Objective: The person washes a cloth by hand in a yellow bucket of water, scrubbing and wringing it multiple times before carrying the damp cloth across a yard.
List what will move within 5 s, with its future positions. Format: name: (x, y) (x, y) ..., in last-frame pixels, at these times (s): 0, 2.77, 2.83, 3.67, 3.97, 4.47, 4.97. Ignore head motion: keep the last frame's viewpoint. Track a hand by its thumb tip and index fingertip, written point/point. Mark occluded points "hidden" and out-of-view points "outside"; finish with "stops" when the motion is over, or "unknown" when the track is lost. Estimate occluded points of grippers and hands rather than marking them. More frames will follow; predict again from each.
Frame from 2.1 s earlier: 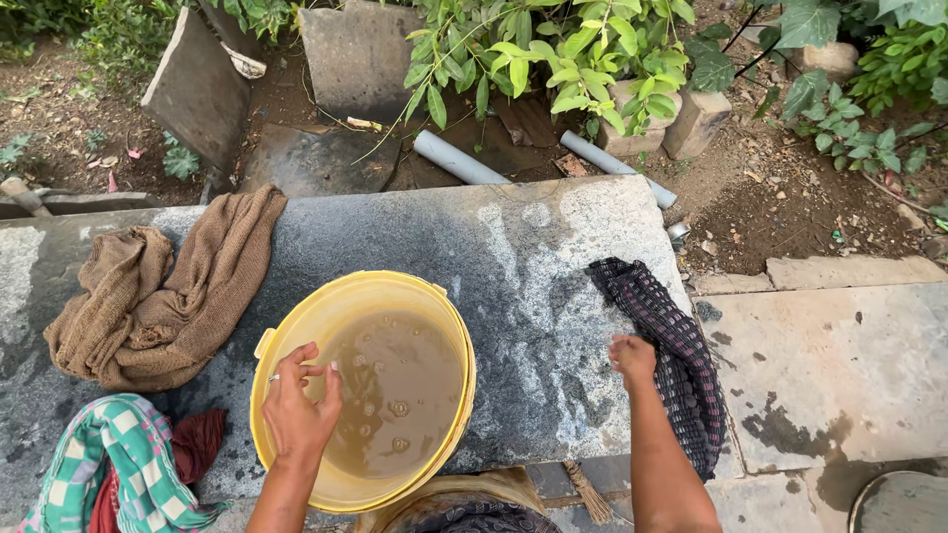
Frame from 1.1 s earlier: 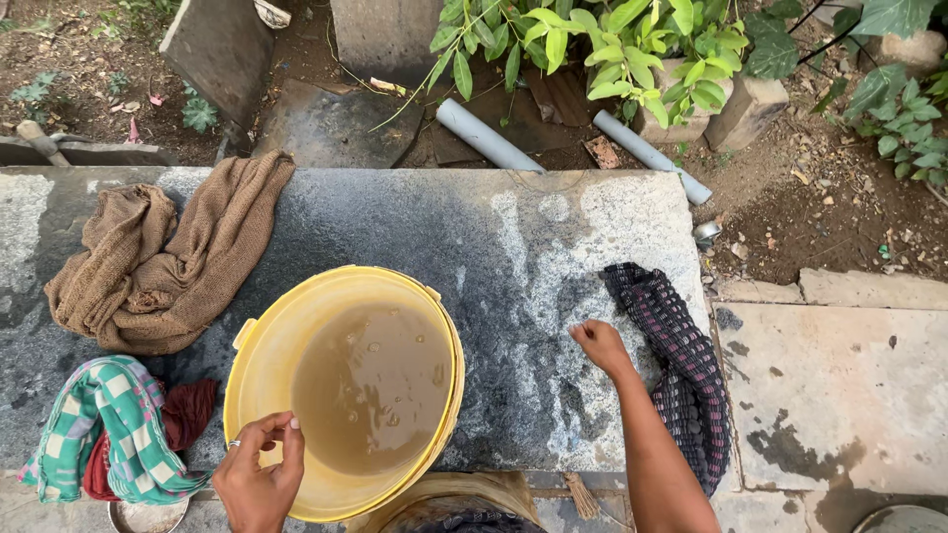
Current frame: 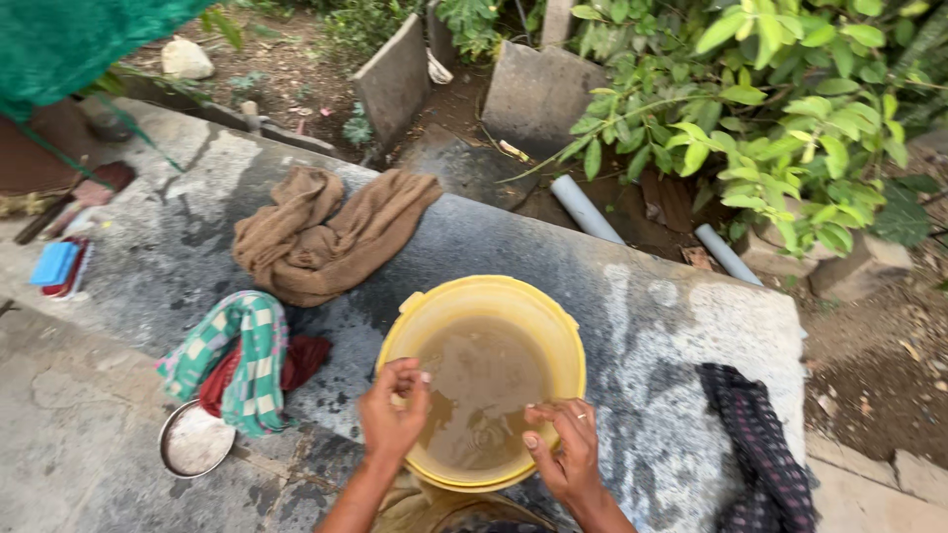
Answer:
brown knitted cloth: (326, 237) (325, 229) (319, 223) (443, 71) (512, 286) (476, 322) (487, 334)
left hand: (423, 377)/(414, 362) (282, 220)/(273, 214) (277, 210)/(272, 202) outside (515, 301)/(523, 253) (453, 366)/(452, 334) (443, 342)/(392, 308)
right hand: (529, 430)/(534, 408) (492, 420)/(512, 417) (492, 420)/(511, 417) (490, 411)/(503, 404) (511, 419)/(507, 419) (500, 387)/(499, 392) (484, 238)/(526, 240)

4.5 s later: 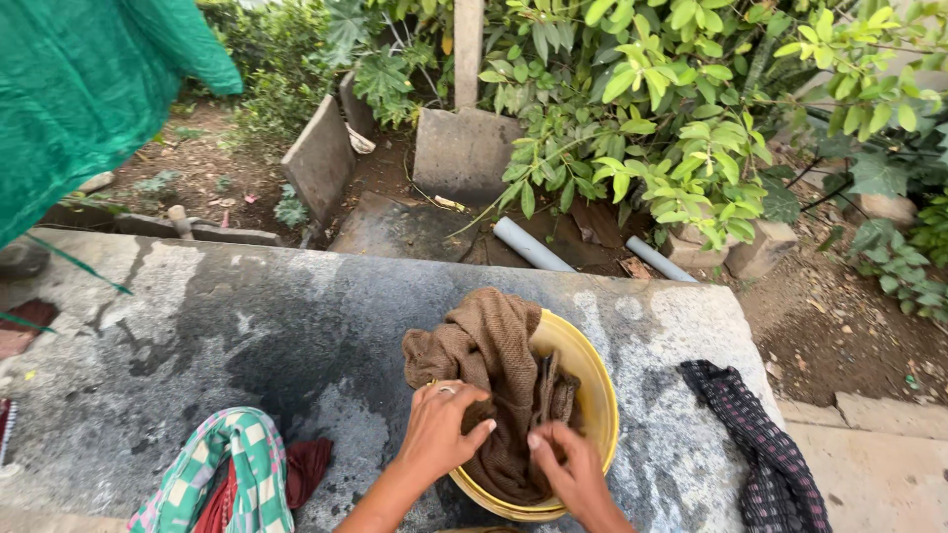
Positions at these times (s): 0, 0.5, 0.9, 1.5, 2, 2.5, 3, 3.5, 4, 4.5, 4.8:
brown knitted cloth: (496, 378) (495, 387) (492, 378) (478, 347) (500, 376) (485, 369) (488, 359) (498, 351) (496, 364) (495, 368) (506, 408)
left hand: (494, 426)/(483, 395) (470, 405)/(408, 385) (406, 350)/(428, 379) (427, 322)/(423, 279) (510, 453)/(531, 408) (445, 375)/(404, 343) (461, 387)/(414, 356) (484, 417)/(483, 398) (483, 432)/(471, 417) (455, 400)/(453, 347) (449, 395)/(457, 348)
right hand: (538, 434)/(536, 439) (477, 297)/(511, 289) (484, 311)/(501, 293) (514, 317)/(516, 302) (584, 440)/(574, 412) (520, 472)/(473, 400) (520, 463)/(484, 417) (493, 420)/(481, 387) (493, 321)/(513, 299) (506, 339)/(506, 329) (525, 449)/(499, 415)

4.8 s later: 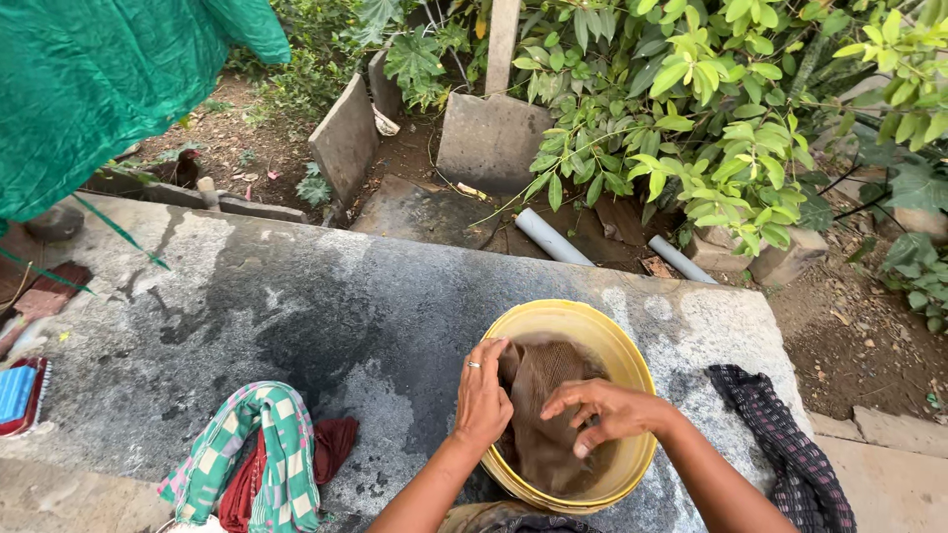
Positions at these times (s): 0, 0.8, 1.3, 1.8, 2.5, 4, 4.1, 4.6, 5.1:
brown knitted cloth: (551, 403) (561, 395) (555, 412) (557, 403) (577, 402) (557, 400) (555, 425) (544, 427) (537, 421)
left hand: (491, 386)/(503, 338) (498, 392)/(517, 364) (499, 390)/(519, 365) (498, 392)/(518, 367) (493, 386)/(506, 336) (491, 390)/(511, 357) stops
right hand: (570, 446)/(543, 409) (514, 401)/(509, 374) (571, 380)/(547, 372) (559, 380)/(554, 362) (611, 323)/(628, 340) (522, 439)/(501, 437) (535, 412)/(513, 408) (565, 400)/(557, 389) (539, 363)/(540, 351)

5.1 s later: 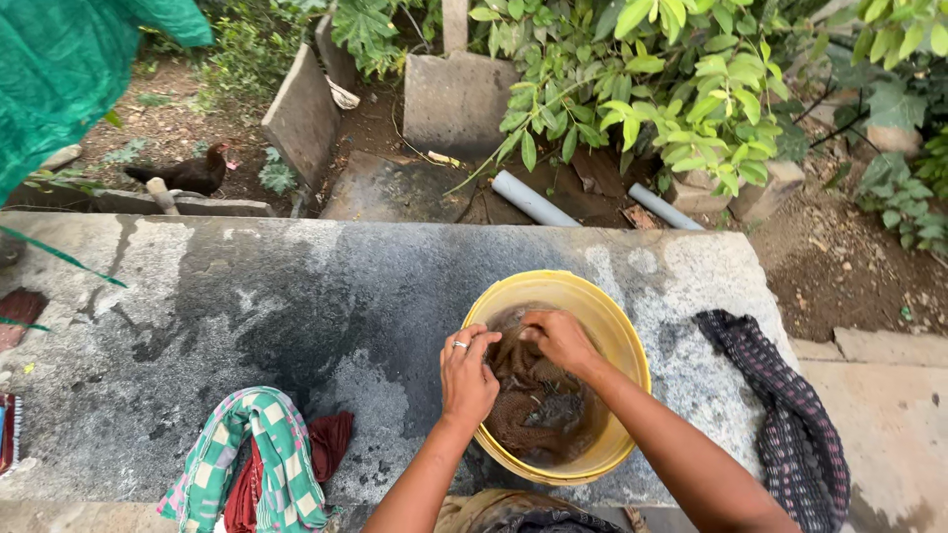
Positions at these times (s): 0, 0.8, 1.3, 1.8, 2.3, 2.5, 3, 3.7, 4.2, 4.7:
brown knitted cloth: (530, 392) (537, 369) (625, 319) (528, 375) (534, 358) (549, 368) (548, 383) (540, 379) (550, 374) (533, 363)
left hand: (480, 367)/(495, 337) (480, 363)/(493, 334) (477, 362)/(482, 317) (474, 362)/(478, 317) (477, 362)/(485, 317) (478, 361)/(485, 319) (478, 362)/(486, 322) (513, 371)/(508, 333) (541, 370)/(518, 347) (468, 337)/(446, 337)
right hand: (526, 335)/(526, 322) (562, 327)/(566, 320) (700, 193)/(703, 209) (544, 394)/(510, 356) (514, 424)/(487, 402) (490, 410)/(474, 393) (521, 352)/(505, 334) (539, 371)/(535, 349) (565, 391)/(549, 348) (598, 338)/(599, 328)

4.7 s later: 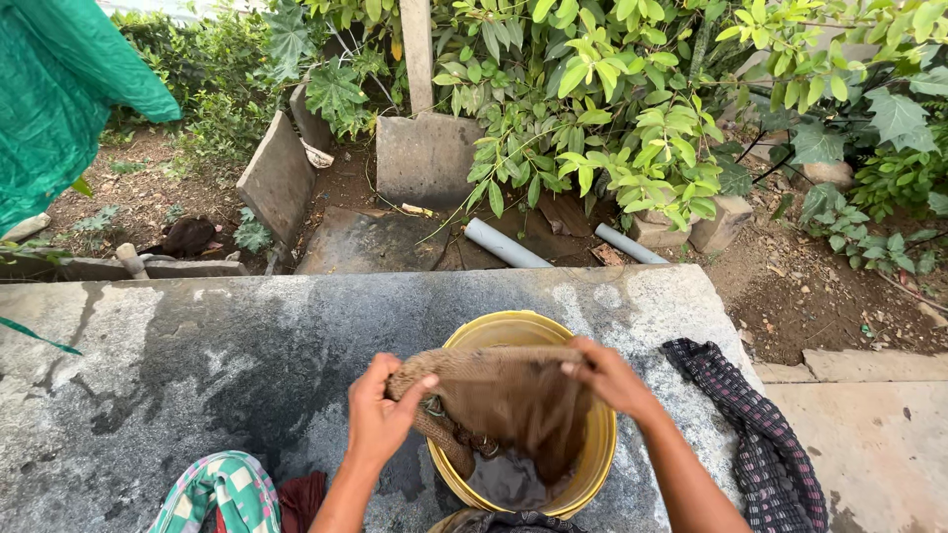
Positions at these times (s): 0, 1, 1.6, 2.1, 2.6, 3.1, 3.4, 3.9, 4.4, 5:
brown knitted cloth: (501, 400) (498, 422) (494, 396) (527, 379) (538, 409) (532, 412) (529, 400) (518, 414) (519, 418) (530, 431)
left hand: (434, 379)/(413, 381) (443, 428)/(460, 402) (394, 390)/(382, 378) (526, 388)/(513, 365) (494, 407)/(482, 376) (492, 428)/(479, 398) (482, 386)/(473, 374) (506, 400)/(490, 403) (489, 409)/(483, 392) (491, 387)/(474, 358)
right hand: (563, 370)/(564, 361) (531, 449)/(511, 414) (573, 371)/(573, 368) (514, 413)/(538, 326) (592, 404)/(590, 375) (571, 433)/(564, 405) (581, 420)/(570, 377) (534, 426)/(503, 385) (508, 444)/(490, 424) (509, 417)/(492, 388)

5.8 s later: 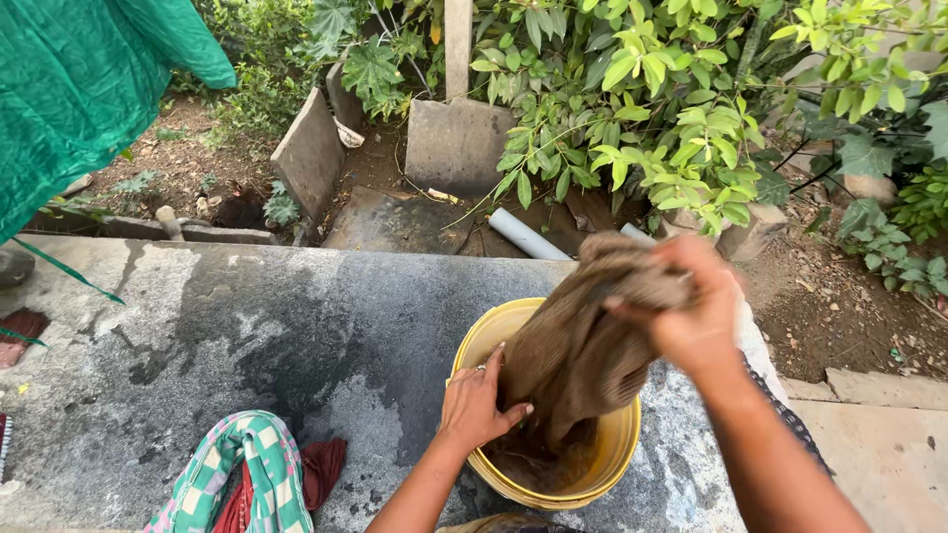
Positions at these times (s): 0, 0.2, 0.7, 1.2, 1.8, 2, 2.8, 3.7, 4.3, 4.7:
brown knitted cloth: (585, 341) (541, 383) (537, 410) (529, 399) (542, 406) (539, 408) (602, 349) (536, 407) (536, 415) (553, 383)
left hand: (528, 410)/(497, 344) (522, 414)/(503, 354) (506, 433)/(491, 407) (509, 434)/(491, 401) (496, 416)/(496, 400) (495, 410)/(497, 395) (527, 427)/(495, 348) (512, 421)/(495, 388) (514, 419)/(498, 379) (522, 438)/(498, 346)
right hand: (609, 304)/(640, 273) (554, 366)/(556, 335) (537, 391)/(519, 370) (532, 417)/(518, 394) (529, 472)/(504, 462) (515, 473)/(489, 462) (645, 313)/(671, 288) (549, 434)/(520, 408) (533, 398)/(518, 383) (579, 352)/(574, 329)

